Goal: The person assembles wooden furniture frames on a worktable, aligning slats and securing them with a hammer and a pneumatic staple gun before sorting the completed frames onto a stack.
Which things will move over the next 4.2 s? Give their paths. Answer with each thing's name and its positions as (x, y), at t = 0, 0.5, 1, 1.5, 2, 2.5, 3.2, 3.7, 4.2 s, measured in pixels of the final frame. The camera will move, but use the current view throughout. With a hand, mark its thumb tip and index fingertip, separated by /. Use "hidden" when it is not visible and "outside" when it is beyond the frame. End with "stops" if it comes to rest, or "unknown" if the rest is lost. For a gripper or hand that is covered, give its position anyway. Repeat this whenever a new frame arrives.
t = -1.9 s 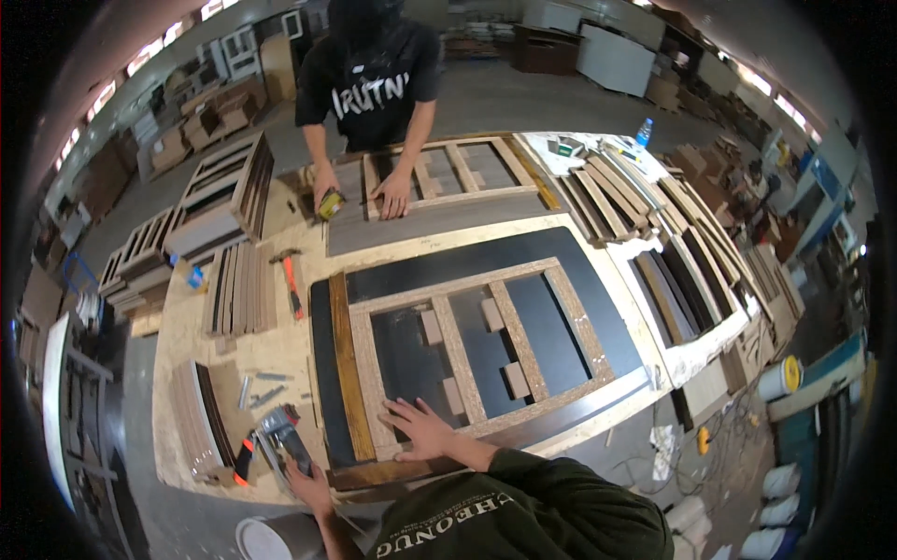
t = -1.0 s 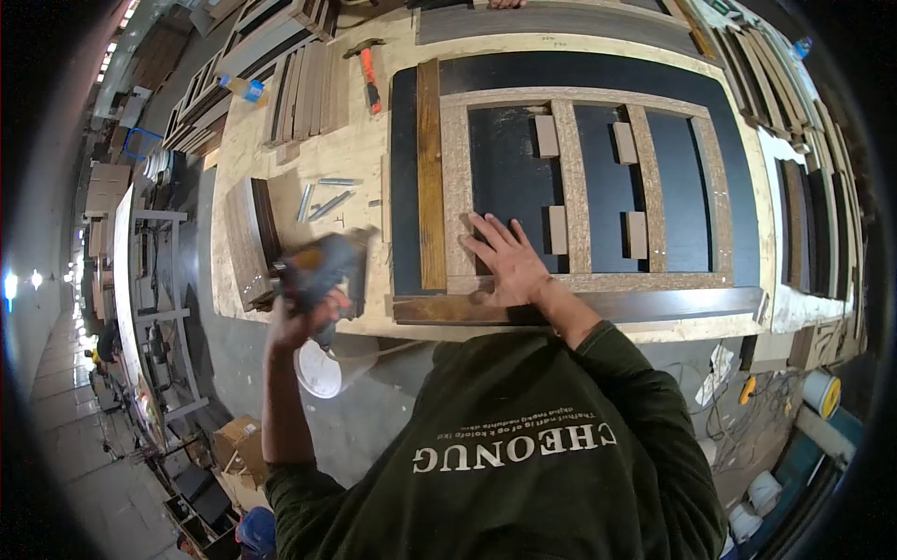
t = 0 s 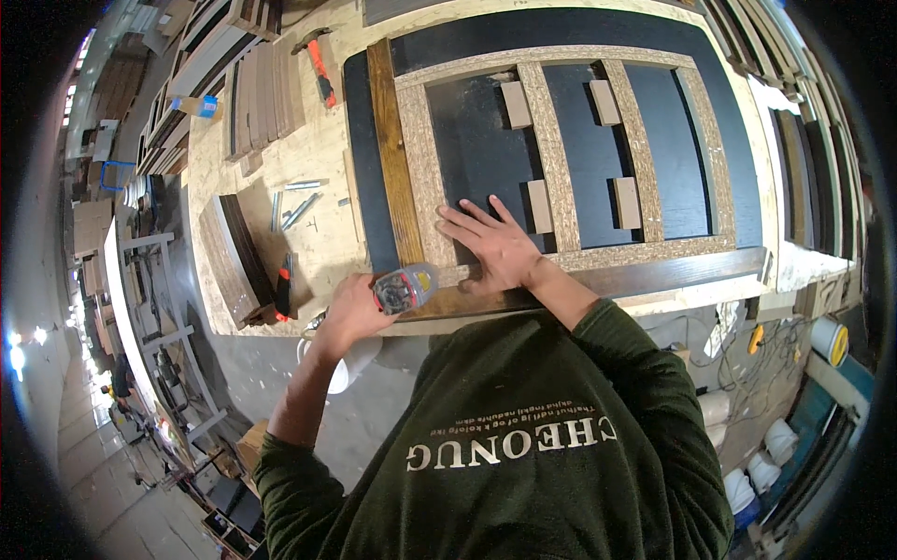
grey and red pneumatic staple gun: (402, 291) (409, 287) (413, 283) (402, 310) (507, 277) (513, 267) (528, 264) (559, 263) (619, 251)
left hand: (404, 312)/(383, 282) (410, 311)/(394, 282) (409, 304)/(398, 279) (416, 331)/(404, 315) (511, 299)/(497, 270) (522, 289)/(500, 267) (536, 287)/(521, 258) (566, 290)/(547, 262) (625, 278)/(614, 250)

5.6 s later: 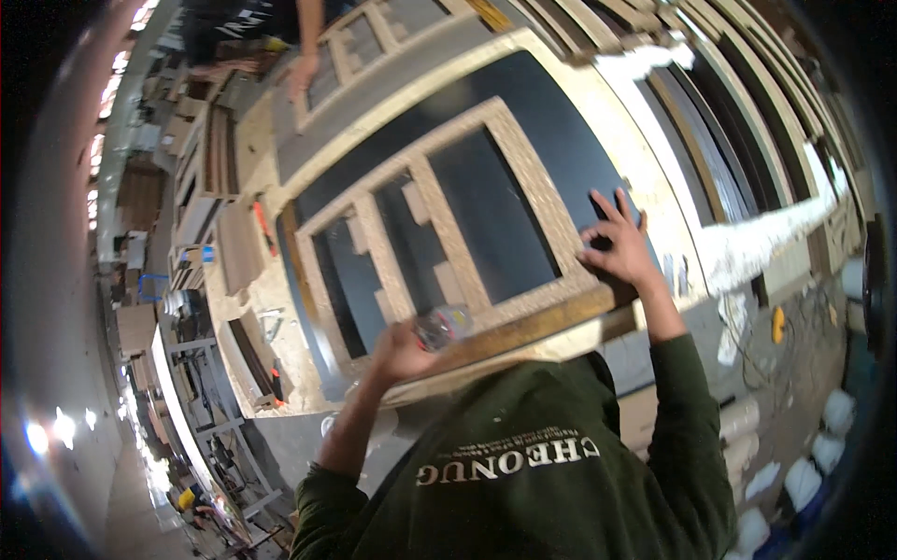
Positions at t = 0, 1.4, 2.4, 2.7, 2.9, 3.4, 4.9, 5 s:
grey and red pneumatic staple gun: (439, 329) (441, 329) (449, 323) (463, 326) (469, 322) (484, 312) (530, 303) (531, 302)
left hand: (443, 346)/(431, 325) (446, 350)/(432, 328) (453, 345)/(442, 329) (471, 344)/(454, 326) (475, 342)/(456, 326) (477, 331)/(468, 320) (534, 325)/(521, 302) (535, 325)/(521, 301)

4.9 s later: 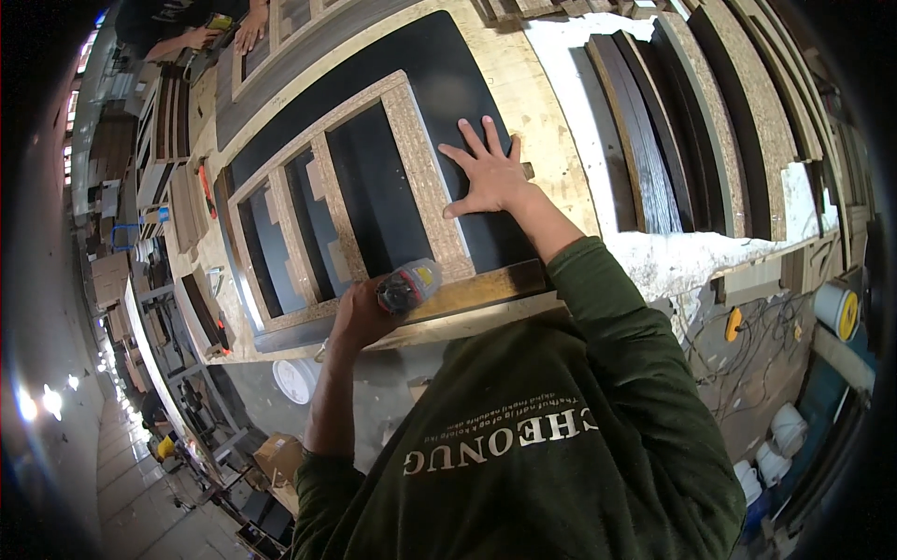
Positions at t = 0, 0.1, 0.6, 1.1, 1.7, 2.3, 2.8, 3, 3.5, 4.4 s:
grey and red pneumatic staple gun: (406, 287) (407, 286) (410, 288) (419, 283) (314, 295) (188, 238) (216, 212) (217, 213) (223, 211) (227, 185)
left hand: (407, 309)/(399, 284) (407, 310)/(398, 283) (408, 309)/(400, 282) (416, 302)/(408, 279) (321, 314)/(309, 296) (194, 253)/(191, 245) (218, 224)/(218, 213) (217, 225)/(217, 216) (221, 223)/(221, 216) (227, 203)/(230, 189)

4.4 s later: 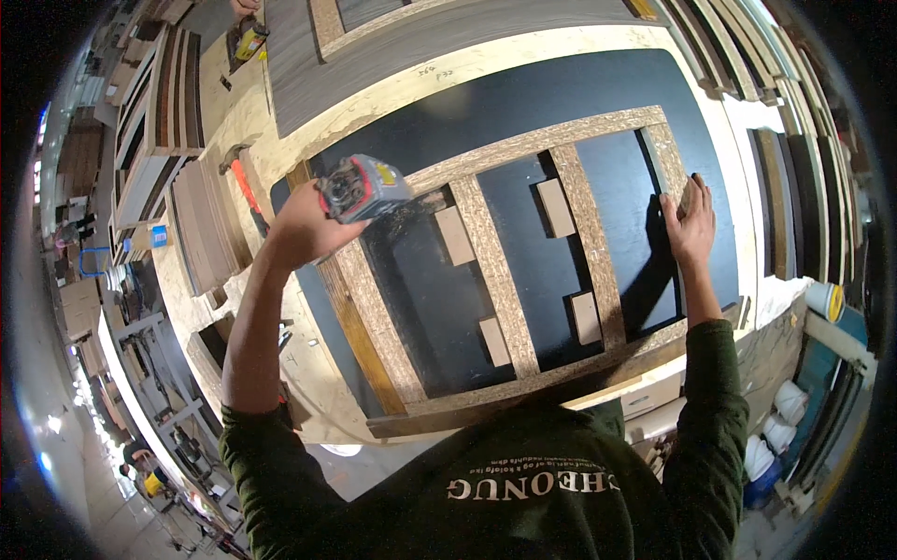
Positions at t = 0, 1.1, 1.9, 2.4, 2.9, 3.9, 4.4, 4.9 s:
grey and red pneumatic staple gun: (362, 190) (417, 168) (365, 375) (349, 464) (556, 374) (557, 370) (568, 353) (529, 374)
left hand: (365, 223)/(363, 198) (420, 196)/(414, 172) (386, 403)/(359, 375) (367, 469)/(356, 459) (428, 237)/(429, 224) (456, 187)/(453, 179) (445, 190)/(441, 191) (308, 499)/(297, 471)
right hand: (667, 196)/(691, 177) (659, 199)/(685, 179) (451, 212)/(468, 145) (435, 351)/(418, 327) (540, 411)/(534, 395) (548, 409)/(544, 387) (562, 393)/(559, 371) (534, 416)/(526, 397)

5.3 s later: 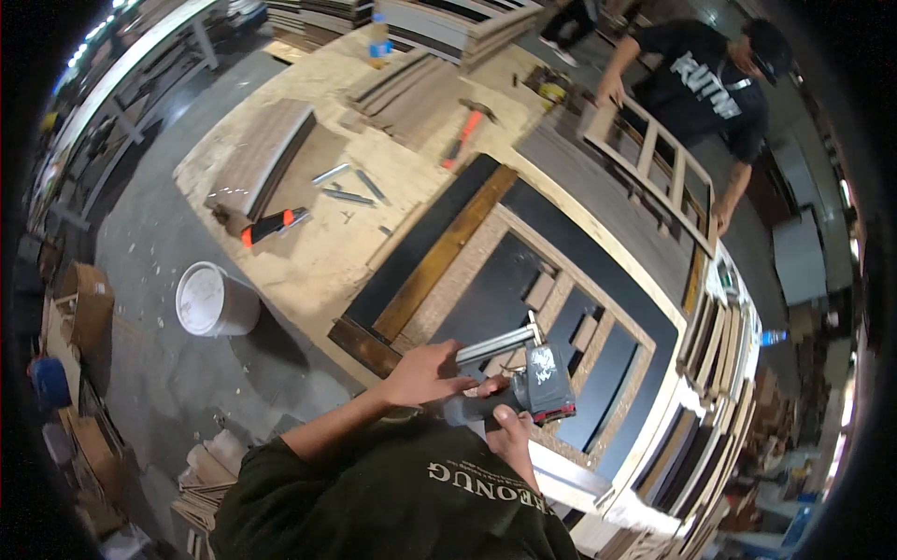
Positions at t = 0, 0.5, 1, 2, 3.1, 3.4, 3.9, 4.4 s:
grey and red pneumatic staple gun: (519, 382) (511, 366) (507, 363) (504, 362) (508, 402) (516, 400) (499, 402) (516, 404)
strip of metal staples: hidden hidden hidden hidden hidden hidden (494, 351) (527, 407)
left hand: (469, 381)/(460, 353) (470, 368)/(450, 359) (467, 371)/(447, 359) (460, 369)/(453, 345) (381, 195)/(380, 194) (368, 183)/(374, 177) (470, 347)/(473, 334) (489, 416)/(503, 410)
right hand: (495, 408)/(498, 392) (497, 383)/(490, 376) (494, 383)/(490, 378) (476, 388)/(466, 382) (585, 404)/(550, 389) (594, 404)/(557, 387) (570, 407)/(523, 386) (570, 413)/(527, 385)

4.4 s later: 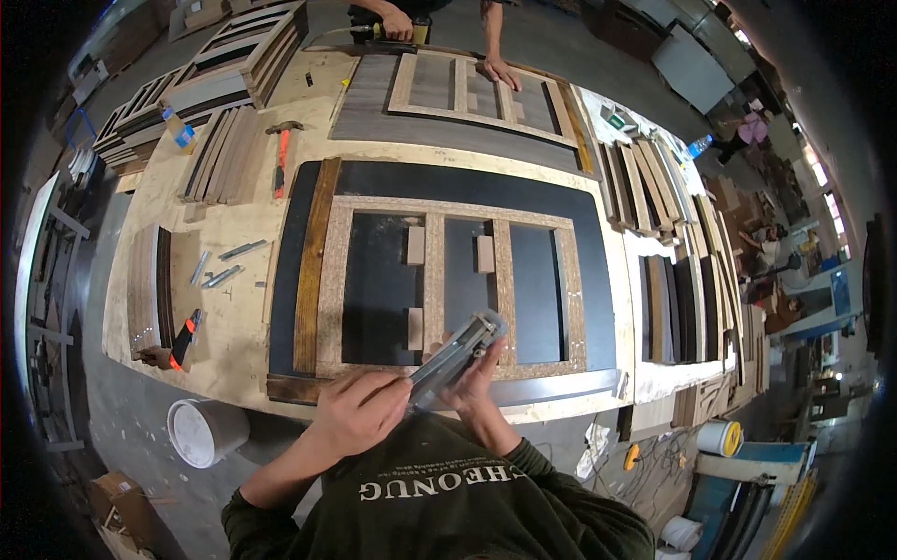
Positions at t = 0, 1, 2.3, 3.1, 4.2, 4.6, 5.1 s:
grey and red pneumatic staple gun: (451, 364) (438, 372) (398, 342) (349, 207) (418, 193) (417, 194) (409, 203)
left hand: (403, 396)/(406, 385) (335, 405)/(344, 370) (387, 387)/(360, 338) (332, 231)/(351, 182) (409, 205)/(410, 198) (409, 207)/(410, 197) (399, 217)/(402, 205)
right hand: (508, 342)/(451, 340) (519, 343)/(467, 326) (411, 378)/(386, 363) (474, 229)/(486, 202) (486, 230)/(489, 213) stops

